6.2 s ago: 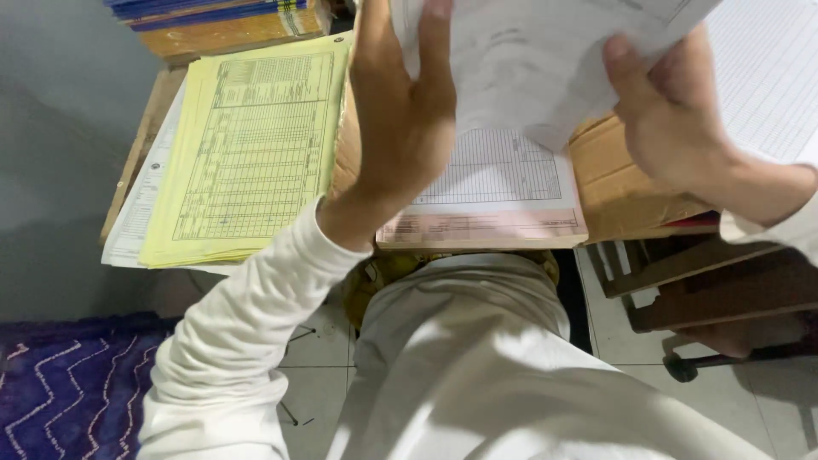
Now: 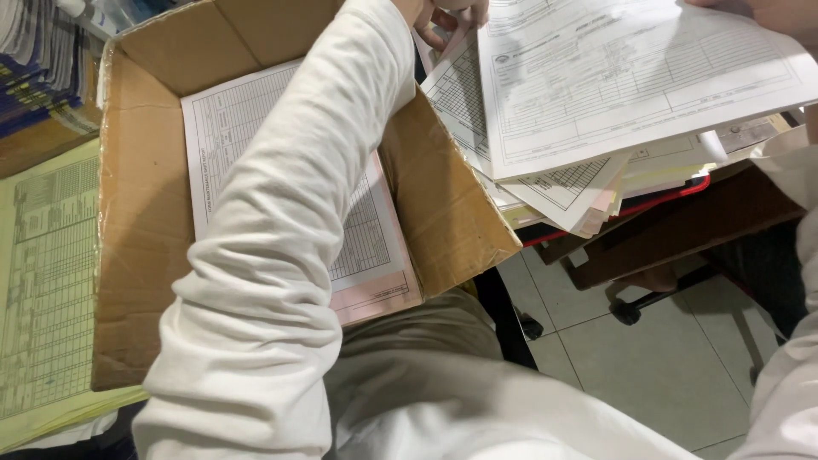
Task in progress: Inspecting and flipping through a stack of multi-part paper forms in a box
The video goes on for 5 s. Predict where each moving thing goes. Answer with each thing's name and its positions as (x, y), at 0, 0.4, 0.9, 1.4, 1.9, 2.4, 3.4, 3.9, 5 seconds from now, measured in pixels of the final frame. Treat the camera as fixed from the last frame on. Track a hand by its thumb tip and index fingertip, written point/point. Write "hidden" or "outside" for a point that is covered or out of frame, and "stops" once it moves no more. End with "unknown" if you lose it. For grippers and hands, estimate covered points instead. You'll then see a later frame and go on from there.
bundle of white-topped forms: hidden hidden hidden (593, 74) (588, 81) (576, 58) stops

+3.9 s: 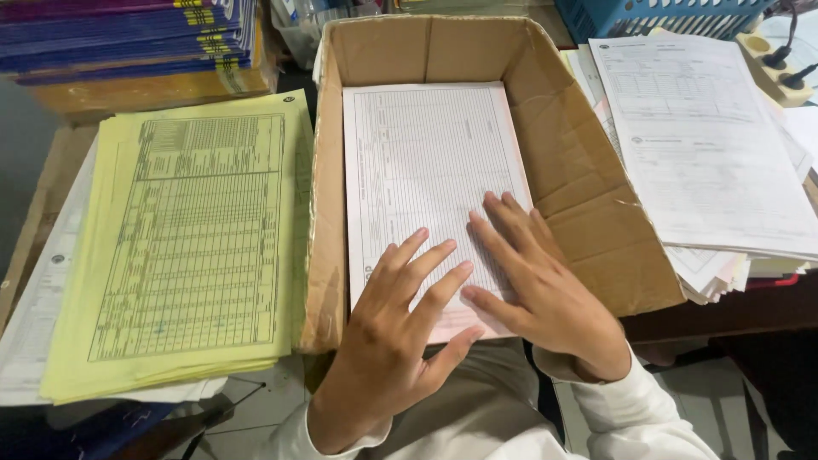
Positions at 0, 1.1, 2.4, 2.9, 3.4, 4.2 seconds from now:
bundle of white-topped forms: (703, 141) (703, 141) (703, 141) (691, 145) (673, 142) (673, 142)
left hand: (481, 327)/(468, 271) (501, 351)/(468, 266) (505, 358)/(472, 272) (503, 356)/(472, 272) (498, 360)/(465, 276) (485, 357)/(457, 287)
right hand: (471, 294)/(471, 215) outside (787, 153)/(797, 164) (772, 169)/(786, 180) unknown

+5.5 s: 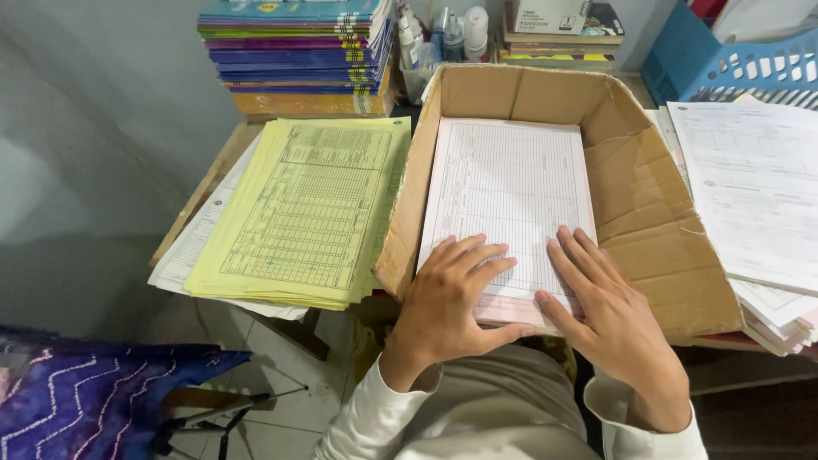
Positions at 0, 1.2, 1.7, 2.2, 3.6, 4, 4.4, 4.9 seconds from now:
white form with TOP logo: (509, 198) (508, 200) (512, 214) (512, 218) (510, 209) (509, 201) (507, 199) (503, 195)
left hand: (532, 330)/(514, 264) (365, 161)/(367, 164) unknown
right hand: (540, 299)/(549, 241) (580, 308)/(572, 263) (575, 321)/(575, 262) (573, 319)/(574, 263) (575, 306)/(568, 257) (578, 300)/(569, 263) (602, 292)/(579, 259) (589, 293)/(572, 279)

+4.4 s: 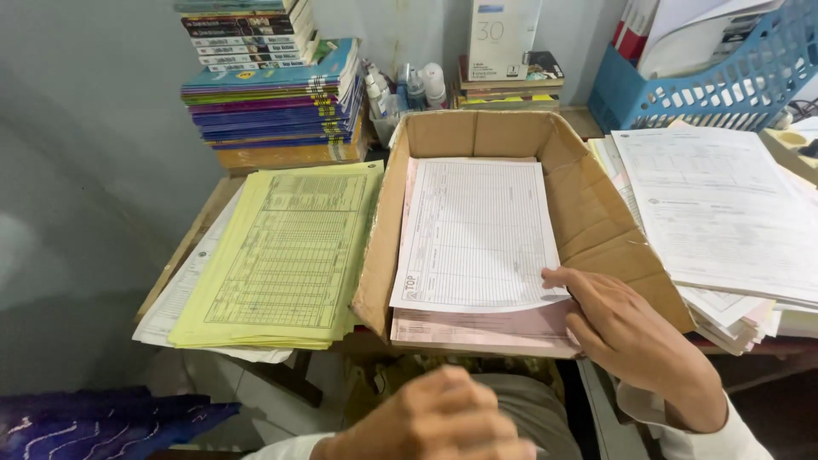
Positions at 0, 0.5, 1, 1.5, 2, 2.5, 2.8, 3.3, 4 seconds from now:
pink form sheet: (481, 328) (481, 328) (481, 328) (481, 328) (481, 328) (529, 298) (531, 296) (530, 288) (528, 263)
left hand: (500, 429)/(517, 429) (537, 329)/(526, 295) (522, 311)/(522, 295) (481, 276)/(477, 286) (475, 276)/(476, 269) (501, 301)/(510, 289) (502, 316)/(513, 285) (508, 326)/(508, 280) (496, 310)/(505, 276)
right hand: (568, 310)/(545, 281) (555, 312)/(540, 300) (556, 296)/(546, 283) (553, 344)/(543, 294) (553, 342)/(541, 299) (549, 328)/(550, 301) (550, 324)/(552, 292) (557, 316)/(550, 287) (561, 341)/(551, 293)

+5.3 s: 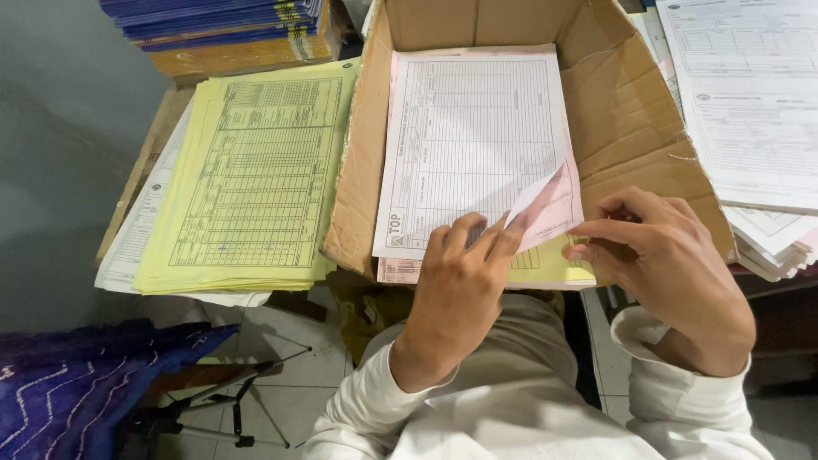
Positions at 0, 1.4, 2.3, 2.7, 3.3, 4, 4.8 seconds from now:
white form with TOP logo: (473, 151) (474, 144) (471, 142) (471, 122) (477, 105) (471, 133) (467, 126)
pink form sheet: (552, 213) (550, 230) (552, 236) (542, 211) (549, 213) (541, 204) (549, 222)
yellow form sheet: (550, 263) (505, 233) (463, 187) (465, 70) (470, 59) (475, 48) (493, 65)
left hand: (493, 252)/(525, 209) (529, 273)/(521, 238) (537, 265)/(523, 246) (529, 243)/(518, 231) (514, 223)/(526, 205) (514, 257)/(523, 229) (517, 268)/(518, 215)
right hand: (575, 257)/(573, 233) (572, 242)/(588, 185) (585, 239)/(588, 185) (575, 188)/(550, 176) (582, 202)/(567, 172) (597, 147)/(543, 161) (603, 180)/(560, 164)

